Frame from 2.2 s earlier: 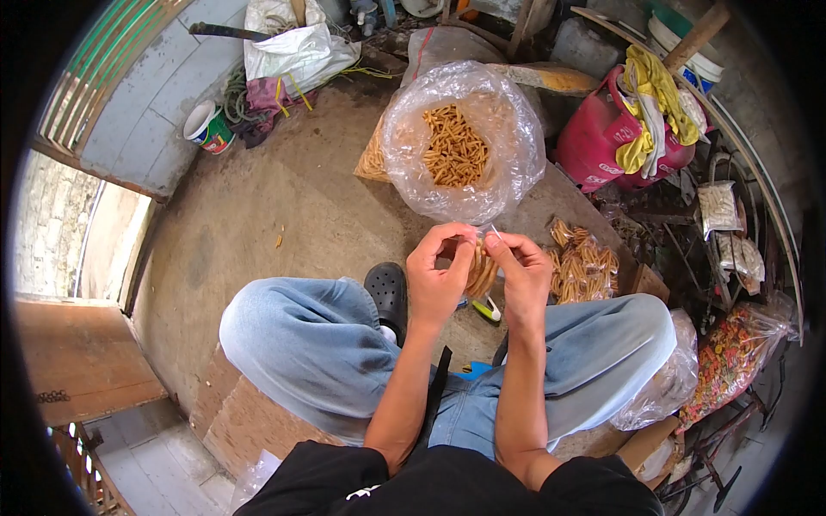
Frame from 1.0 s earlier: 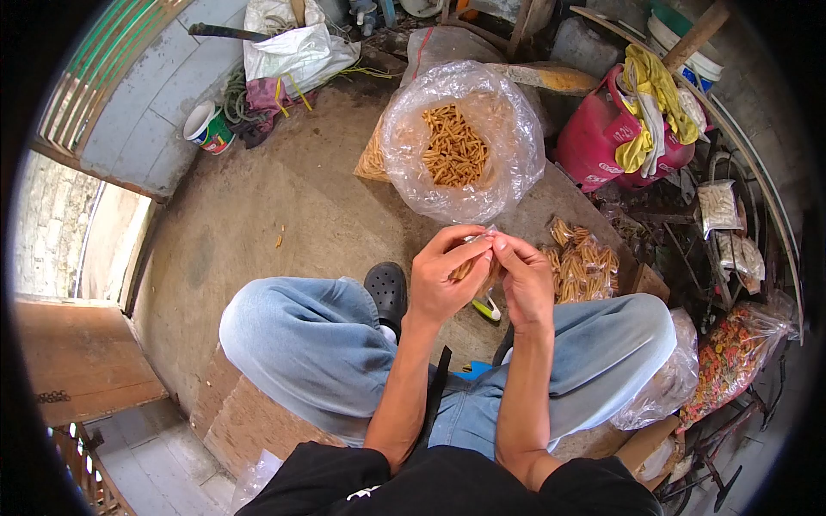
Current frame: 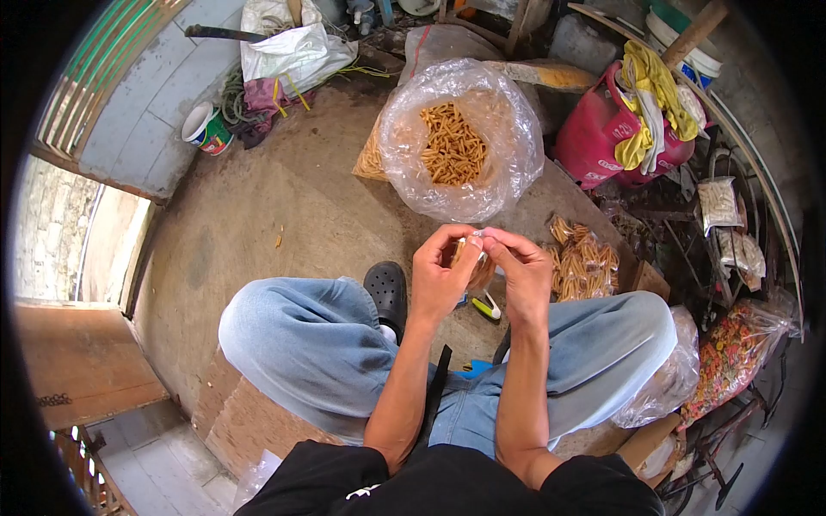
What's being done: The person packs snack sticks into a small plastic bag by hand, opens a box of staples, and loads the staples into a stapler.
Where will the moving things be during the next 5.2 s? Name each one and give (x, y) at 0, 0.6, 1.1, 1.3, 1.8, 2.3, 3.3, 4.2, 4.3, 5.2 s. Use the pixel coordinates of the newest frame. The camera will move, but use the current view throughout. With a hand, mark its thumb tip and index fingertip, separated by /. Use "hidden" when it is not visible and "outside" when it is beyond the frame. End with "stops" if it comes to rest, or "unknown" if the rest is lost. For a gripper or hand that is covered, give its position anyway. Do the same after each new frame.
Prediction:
small clear bag of snack sticks: (475, 264) (473, 272) (473, 278) (471, 279) (469, 277) (468, 276) (470, 271) (474, 275) (474, 275) (465, 278)
left hand: (478, 242)/(476, 235) (477, 247)/(480, 245) (480, 256)/(484, 251) (480, 259)/(482, 253) (480, 259)/(477, 253) (467, 248)/(472, 249) (469, 244)/(474, 243) (473, 253)/(478, 249) (475, 254)/(479, 251) (466, 249)/(466, 245)
right hand: (489, 243)/(488, 228) (488, 247)/(486, 237) (489, 255)/(485, 242) (488, 258)/(483, 246) (484, 251)/(484, 245) (488, 257)/(473, 240) (486, 251)/(481, 238) (487, 251)/(484, 245) stops

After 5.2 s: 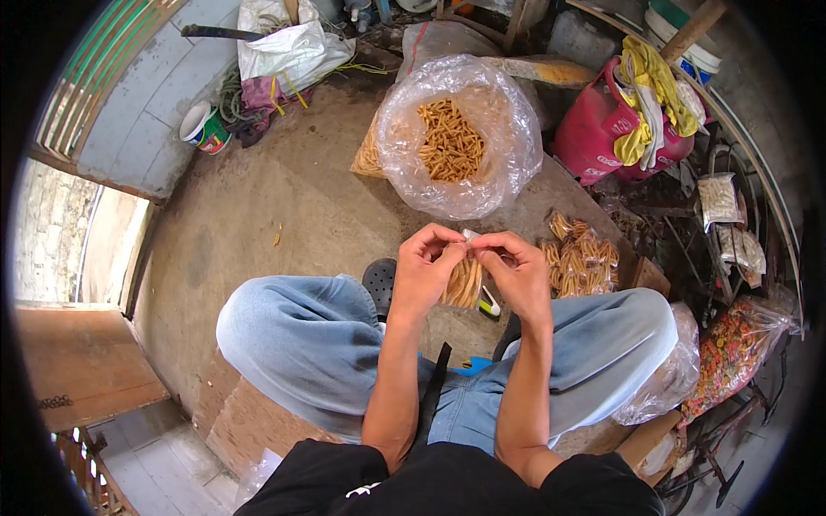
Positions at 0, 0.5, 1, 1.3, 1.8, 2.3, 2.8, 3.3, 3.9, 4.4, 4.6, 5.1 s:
small clear bag of snack sticks: (462, 275) (463, 274) (468, 271) (469, 268) (465, 255) (474, 258) (466, 255) (457, 261) (465, 273) (478, 268) (477, 270) (474, 282)
lime green and white stapler: (489, 303) (489, 303) (489, 303) (489, 303) (489, 303) (489, 303) (473, 298) (473, 214) (471, 272) (501, 259) (497, 258) (475, 262)
left hand: (463, 245)/(462, 242) (459, 245)/(457, 237) (464, 245)/(460, 234) (467, 245)/(465, 236) (471, 238)/(470, 237) (469, 236)/(469, 237) (468, 235)/(469, 235) (464, 236)/(465, 235) (480, 249)/(480, 233) (493, 259)/(494, 230) (492, 259)/(493, 231) (481, 253)/(489, 238)
right hand: (484, 253)/(476, 243) (484, 253)/(476, 240) (498, 240)/(488, 235) (479, 247)/(479, 243) (486, 242)/(484, 237) (479, 262)/(488, 257) (479, 309)/(487, 291) (479, 213)/(487, 203) (514, 279)/(513, 249) (513, 287)/(515, 253) (513, 290)/(514, 257) (502, 281)/(503, 252)

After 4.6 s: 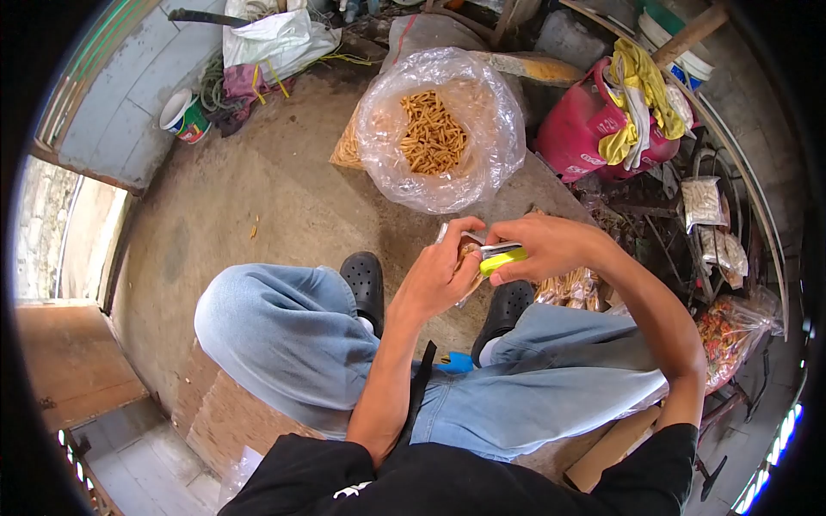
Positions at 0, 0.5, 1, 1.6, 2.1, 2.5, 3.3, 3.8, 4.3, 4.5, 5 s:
small clear bag of snack sticks: (466, 266) (464, 277) (457, 276) (452, 268) (449, 263) (442, 263) (418, 285) (408, 283) stops
lime green and white stapler: (502, 255) (487, 260) (462, 273) (465, 265) (476, 246) (596, 262) (614, 266) (564, 242) (589, 274) (526, 272) (358, 269)
left hand: (475, 254)/(478, 226) (465, 248)/(473, 232) (458, 246)/(463, 238) (461, 242)/(462, 237) (444, 226)/(452, 225) (444, 236)/(443, 235) (411, 273)/(412, 266) (458, 240)/(458, 240) (500, 192)/(500, 183) (483, 184)/(482, 176) (407, 216)/(412, 196)
right hand: (497, 286)/(497, 252) (486, 276)/(486, 247) (485, 283)/(488, 241) (481, 273)/(492, 241) (493, 256)/(486, 208) (508, 245)/(503, 203) (516, 265)/(515, 230) (504, 254)/(507, 232) (515, 198)/(513, 191) (530, 178)/(522, 176) (524, 161)/(501, 157)

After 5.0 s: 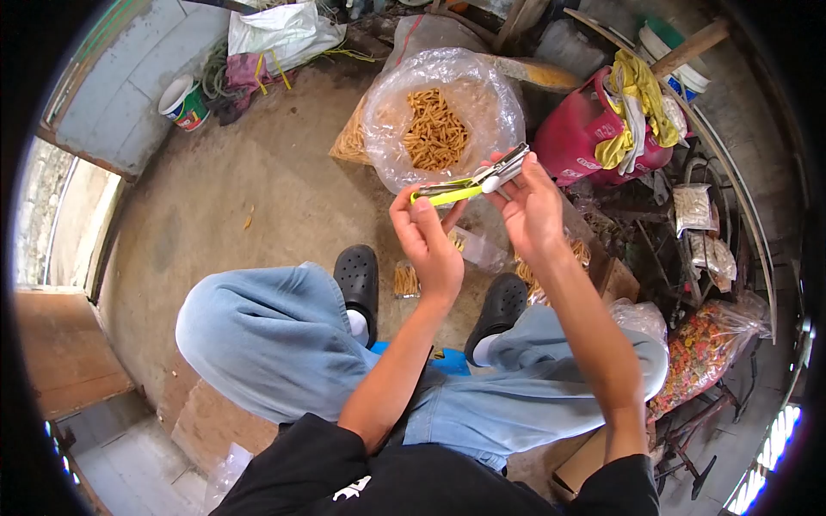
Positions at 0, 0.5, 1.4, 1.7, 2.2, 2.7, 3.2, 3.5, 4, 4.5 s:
lime green and white stapler: (475, 184) (458, 203) (450, 215) (472, 227) (490, 212) (503, 190) (473, 201) (451, 206) (434, 236) (418, 233)
small blue and white staple box: (436, 285) (436, 285) (436, 285) (436, 285) (436, 285) (436, 285) (436, 285) (436, 285) (436, 285) (442, 263)
left hand: (422, 201)/(425, 183) (407, 225)/(411, 210) (460, 216)/(451, 204) (456, 234)/(451, 225) (462, 255)/(461, 238) (467, 239)/(459, 226) (466, 219)/(451, 187) (461, 216)/(451, 201) (438, 233)/(428, 229) (425, 226)/(417, 215)
right hand: (532, 156)/(510, 152) (510, 183)/(487, 175) (464, 200)/(453, 211) (498, 191)/(479, 194) (526, 175)/(510, 173) (537, 167)/(512, 163) (488, 182)/(477, 173) (466, 191)/(457, 182) (437, 286)/(438, 268) (433, 277)/(442, 266)

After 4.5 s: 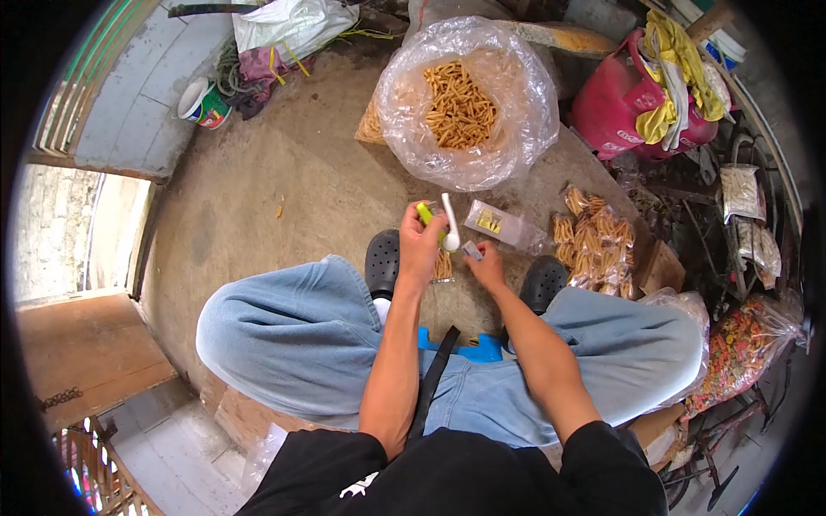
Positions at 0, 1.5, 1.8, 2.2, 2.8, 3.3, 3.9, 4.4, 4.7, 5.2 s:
lime green and white stapler: (440, 223) (457, 251) (455, 250) (462, 253) (457, 250) (459, 249) (466, 252) (464, 249) (463, 248) (455, 244)
small blue and white staple box: (472, 250) (511, 250) (512, 243) (509, 239) (509, 245) (517, 254) (533, 250) (508, 220) (503, 215) (490, 206)
left hand: (446, 215)/(438, 203) (483, 240)/(483, 208) (484, 234)/(479, 208) (487, 240)/(474, 222) (482, 230)/(478, 222) (487, 228)/(479, 227) (491, 230)/(489, 218) (482, 222)/(484, 201) (480, 222)/(483, 201) (475, 215)/(477, 195)
right hand: (467, 261)/(476, 249) (514, 217)/(507, 203) (515, 213)/(507, 202) (514, 210)/(505, 200) (516, 208)/(504, 200) (518, 209)/(520, 194) (530, 203)/(528, 196) (496, 224)/(508, 179) (495, 224)/(508, 182) (504, 211)/(501, 188)

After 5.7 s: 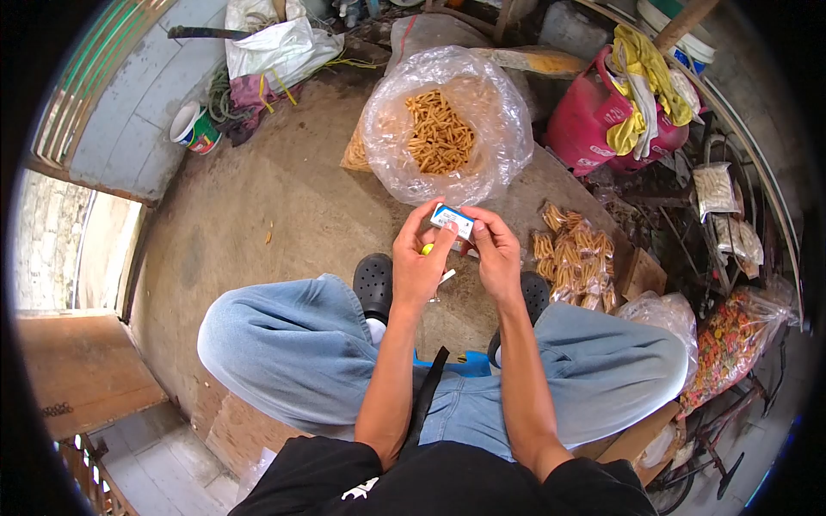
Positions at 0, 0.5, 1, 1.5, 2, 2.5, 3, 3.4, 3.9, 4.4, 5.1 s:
lime green and white stapler: (435, 259) (429, 254) (424, 258) (429, 265) (440, 271) (437, 271) (444, 276) (448, 288) (443, 288) (435, 264) (446, 253)
small blue and white staple box: (452, 221) (443, 218) (440, 214) (442, 216) (446, 220) (442, 219) (457, 236) (456, 258) (463, 287) stops
strip of metal staples: hidden hidden hidden hidden hidden (488, 210) (487, 233) hidden hidden hidden (450, 237)
left hand: (456, 228)/(443, 202) (445, 225)/(430, 207) (433, 219)/(423, 201) (434, 221)/(425, 204) (440, 225)/(436, 213) (437, 225)/(434, 216) (446, 238)/(445, 228) (453, 259)/(451, 250) (433, 257)/(435, 262) (405, 228)/(433, 228) (422, 211)/(446, 204)
right hand: (475, 223)/(464, 210) (464, 227)/(456, 218) (458, 229)/(461, 212) (467, 224)/(462, 216) (476, 224)/(478, 217) (498, 215)/(493, 206) (494, 230)/(483, 216) (463, 250)/(463, 253) (474, 282)/(470, 285) (488, 287)/(483, 286) (465, 240)/(469, 230)

